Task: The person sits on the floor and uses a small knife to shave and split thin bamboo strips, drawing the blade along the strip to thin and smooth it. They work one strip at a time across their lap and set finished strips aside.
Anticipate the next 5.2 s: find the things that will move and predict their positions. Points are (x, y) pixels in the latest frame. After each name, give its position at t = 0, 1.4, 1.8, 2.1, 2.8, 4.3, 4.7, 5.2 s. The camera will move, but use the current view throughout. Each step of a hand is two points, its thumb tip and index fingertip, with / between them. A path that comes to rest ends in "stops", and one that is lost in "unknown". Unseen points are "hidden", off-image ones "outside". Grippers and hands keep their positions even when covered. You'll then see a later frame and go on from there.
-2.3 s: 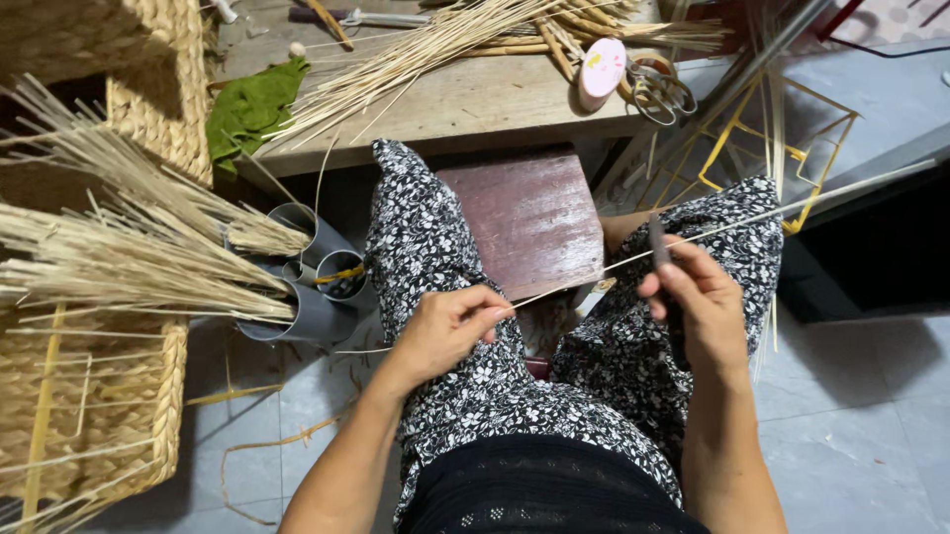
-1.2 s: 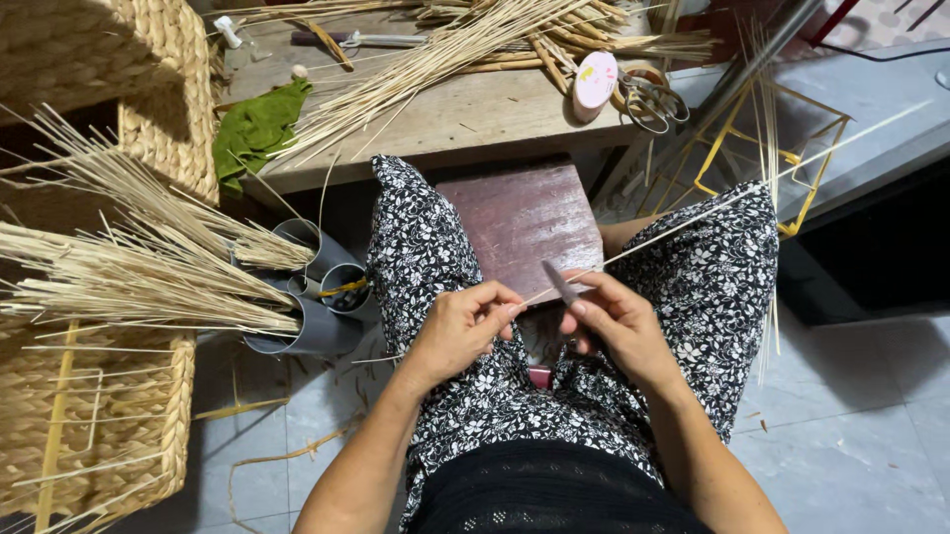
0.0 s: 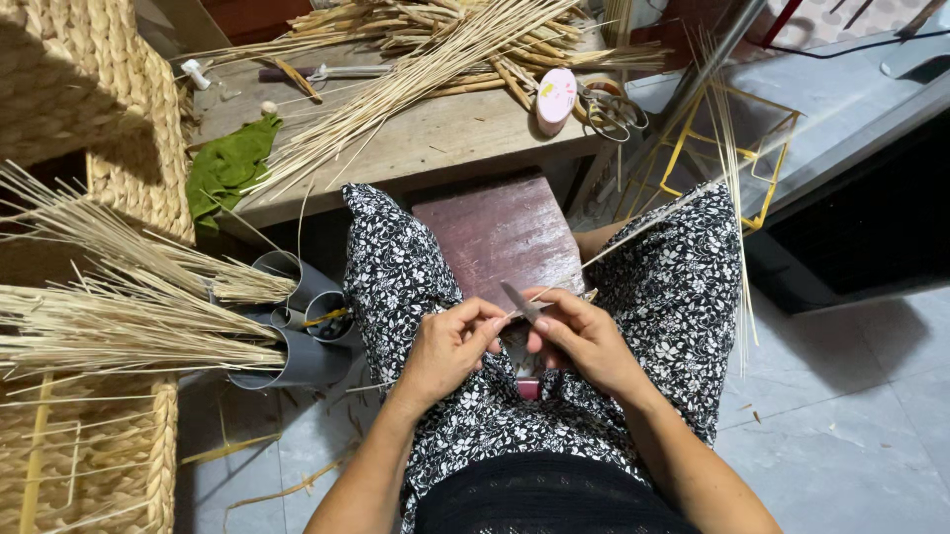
small knife with dark handle: (539, 322) (600, 303) (540, 327) (572, 300) (576, 299) (576, 316) (553, 310) (637, 276)
thin bamboo strip: (561, 282) (168, 321) (522, 279) (557, 274) (531, 293) (507, 289) (513, 303) (488, 327)
left hand: (500, 322)/(505, 320) (101, 347)/(136, 354) (467, 289)/(468, 283) (522, 314)/(533, 314) (496, 316)/(502, 319) (471, 319)/(478, 320) (486, 327)/(489, 328) (461, 340)/(468, 338)
right hand: (541, 323)/(524, 294) (601, 302)/(580, 280) (546, 326)/(532, 275) (572, 296)/(557, 265) (575, 291)/(563, 262) (582, 305)/(571, 263) (552, 304)/(537, 276) (637, 265)/(624, 243)

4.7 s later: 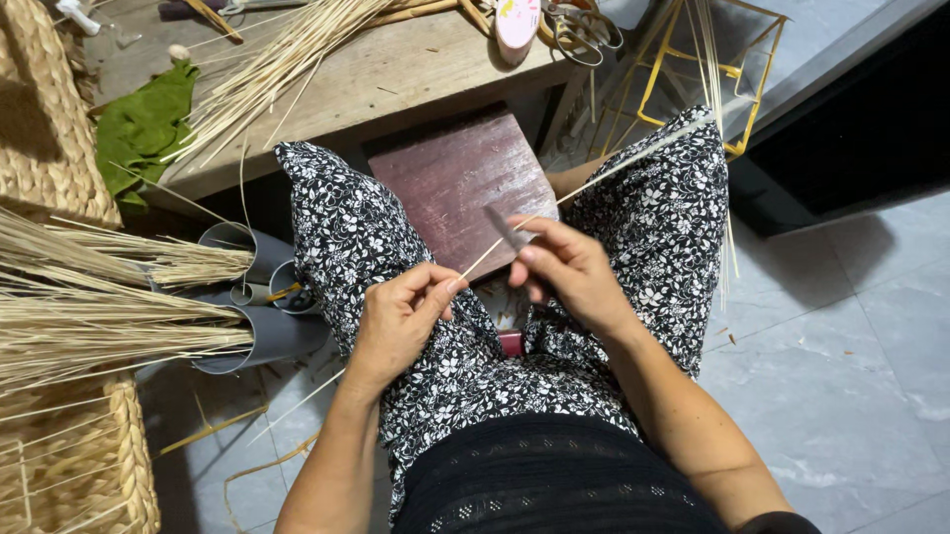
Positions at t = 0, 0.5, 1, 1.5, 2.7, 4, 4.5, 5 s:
small knife with dark handle: (527, 258) (615, 213) (703, 199) (503, 282) (693, 196) (651, 209) (557, 263) (506, 280)
thin bamboo strip: (484, 255) (459, 283) (430, 272) (501, 251) (410, 274) (427, 297) (457, 253) (482, 251)
left hand: (456, 283)/(461, 284) (431, 300)/(439, 297) (396, 300)/(404, 297) (472, 275)/(476, 275) (389, 296)/(398, 293) (412, 301)/(419, 296) (436, 275)/(444, 270) (460, 278)/(465, 271)
right hand: (526, 252)/(508, 223) (614, 202)/(600, 178) (699, 173)/(692, 147) (506, 282)/(485, 255) (692, 175)/(681, 150) (655, 189)/(640, 171) (558, 248)/(539, 218) (506, 273)/(484, 253)

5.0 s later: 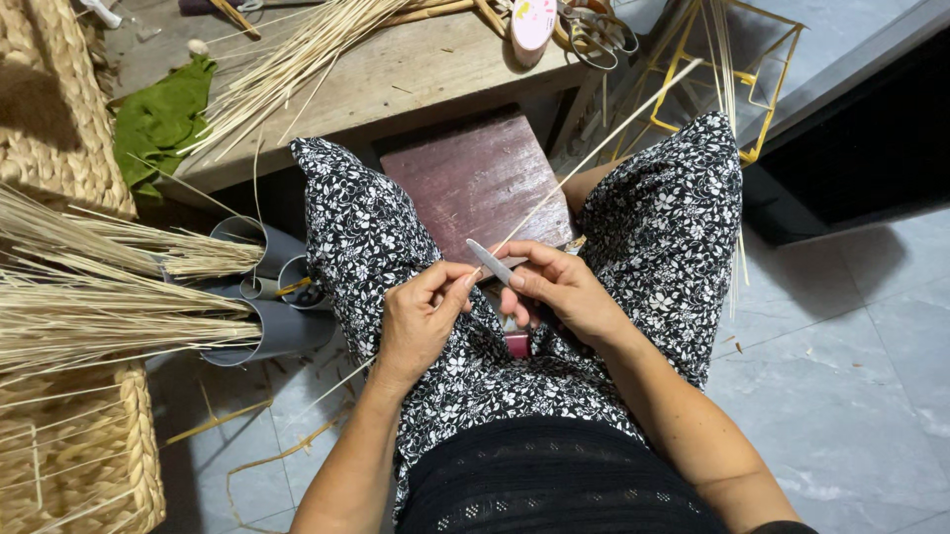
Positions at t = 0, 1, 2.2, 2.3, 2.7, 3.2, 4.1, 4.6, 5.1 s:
small knife with dark handle: (515, 282) (597, 235) (695, 218) (639, 239) (514, 284) (594, 240) (512, 288) (584, 250) (684, 214)
thin bamboo strip: (491, 252) (464, 280) (398, 266) (406, 256) (497, 256) (471, 278) (501, 261) (477, 276) (442, 274)
left hand: (469, 279)/(474, 272) (444, 293)/(451, 289) (365, 301)/(374, 296) (377, 293)/(385, 289) (464, 285)/(470, 283) (441, 296)/(450, 294) (476, 285)/(483, 287) (446, 297)/(456, 299) (400, 306)/(411, 307)
right hand: (515, 275)/(493, 254) (598, 222)/(580, 198) (693, 196)/(687, 159) (644, 224)/(629, 184) (516, 279)/(492, 254) (595, 227)/(577, 203) (511, 282)/(486, 260) (579, 238)/(558, 215) (687, 193)/(678, 165)

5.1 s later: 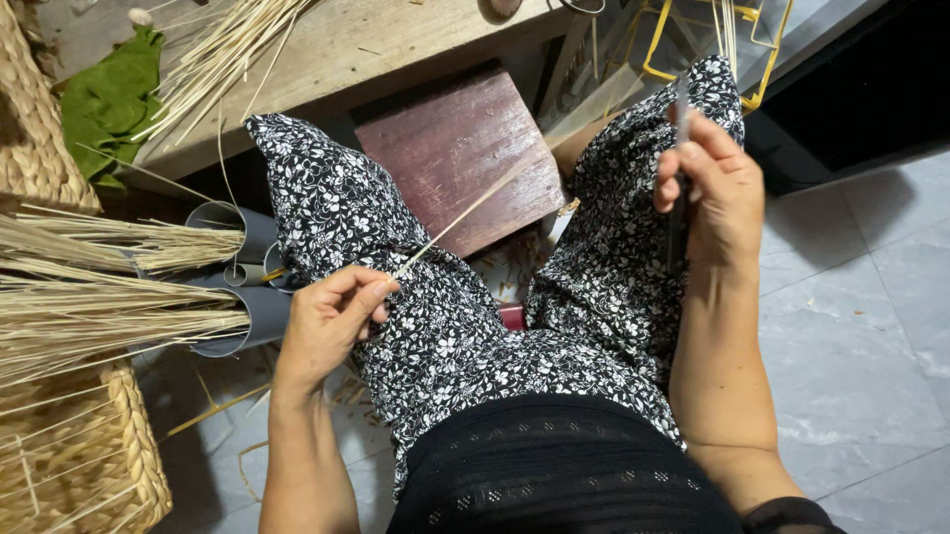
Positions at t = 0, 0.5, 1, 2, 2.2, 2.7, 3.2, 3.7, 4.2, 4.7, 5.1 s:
small knife with dark handle: (680, 168) (504, 255) (596, 197) (527, 211) (541, 182) (519, 207) (664, 145) (520, 260) (637, 186) (600, 223) (784, 105)
thin bamboo strip: (426, 248) (485, 233) (446, 258) (482, 222) (469, 200) (481, 212) (448, 245) (488, 240) (442, 249) (517, 250) (740, 95)
left hand: (384, 284)/(396, 285) (451, 266)/(460, 267) (410, 283)/(421, 283) (483, 228)/(485, 216) (464, 215)/(470, 205) (478, 220)/(480, 212) (429, 258)/(436, 253) (467, 253)/(475, 249) (425, 267)/(437, 264) (482, 262)/(483, 255) (388, 157)/(390, 137)
right hand: (683, 144)/(673, 112) (507, 251)/(479, 228) (599, 185)/(579, 163) (515, 210)/(493, 182) (517, 174)/(489, 157) (488, 200)/(461, 162) (654, 122)/(646, 95) (524, 250)/(500, 216) (628, 174)/(608, 152) (576, 226)/(578, 204) (760, 99)/(762, 94)

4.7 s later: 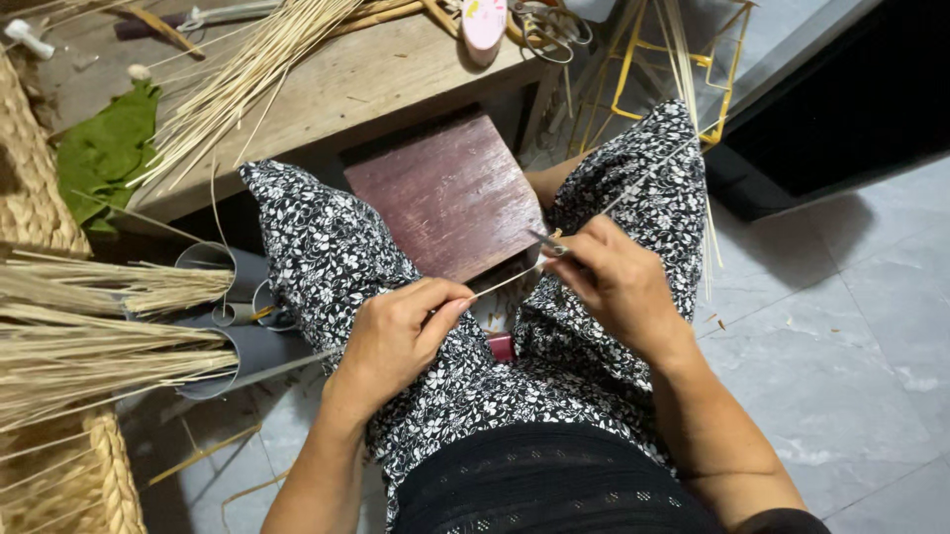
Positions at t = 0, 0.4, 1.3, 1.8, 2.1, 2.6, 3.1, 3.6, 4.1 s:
small knife with dark handle: (573, 258) (731, 146) (738, 138) (644, 60) (538, 107) (540, 115) (524, 118) (513, 107) (519, 115)
thin bamboo strip: (496, 286) (692, 138) (710, 150) hidden hidden hidden hidden hidden hidden
thin bamboo strip: hidden hidden hidden hidden hidden hidden outside (231, 13) (214, 25)
left hand: (462, 299)/(464, 293) (369, 204)/(370, 186) (402, 184)/(406, 172) (303, 37)/(306, 27) (272, 17)/(268, 19) (288, 27)/(280, 22) outside outside (236, 15)/(232, 7)
right hand: (551, 262)/(551, 242) (709, 141)/(711, 137) (715, 103)/(720, 115) (626, 20)/(598, 22) (533, 90)/(506, 81) (535, 106)/(512, 105) (515, 107)/(497, 106) (503, 94)/(485, 95) (503, 96)/(489, 99)

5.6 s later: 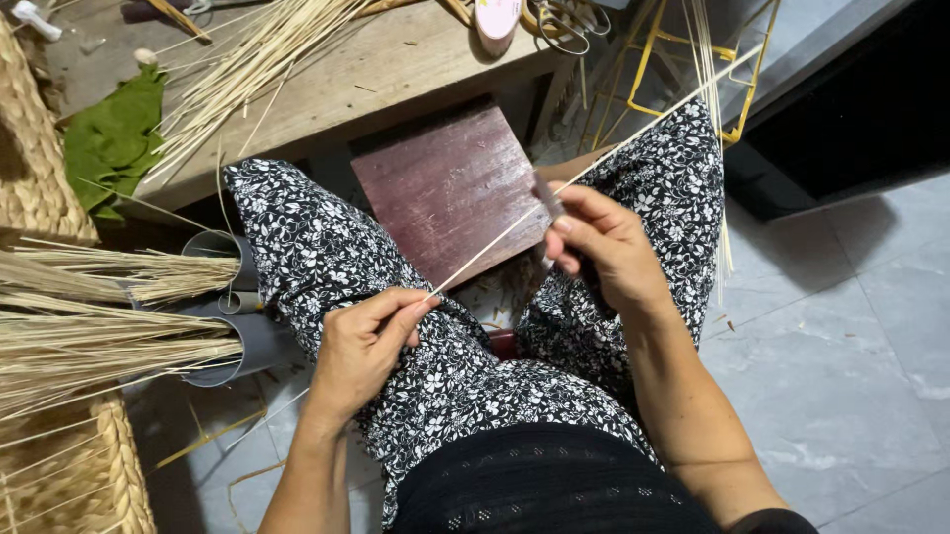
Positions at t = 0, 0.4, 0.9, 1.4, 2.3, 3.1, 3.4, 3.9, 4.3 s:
small knife with dark handle: (567, 230) (636, 212) (685, 205) (509, 288) (671, 206) (508, 283) (550, 250) (661, 210) (688, 222)
thin bamboo strip: (491, 245) (448, 282) (407, 315) (468, 257) (422, 301) (501, 253) (486, 260) (442, 291) (411, 263)
left hand: (423, 306)/(432, 296) (383, 329)/(393, 317) (352, 344)/(362, 331) (414, 309)/(422, 301) (374, 333)/(382, 321) (440, 310)/(456, 303) (420, 313)/(436, 305) (381, 329)/(399, 323) (371, 312)/(389, 309)
right hand: (560, 220)/(543, 196) (633, 192)/(623, 160) (693, 173)/(690, 139) (512, 280)/(487, 240) (673, 178)/(663, 152) (503, 278)/(479, 259) (545, 243)/(526, 220) (661, 186)/(656, 153) (689, 179)/(681, 141)

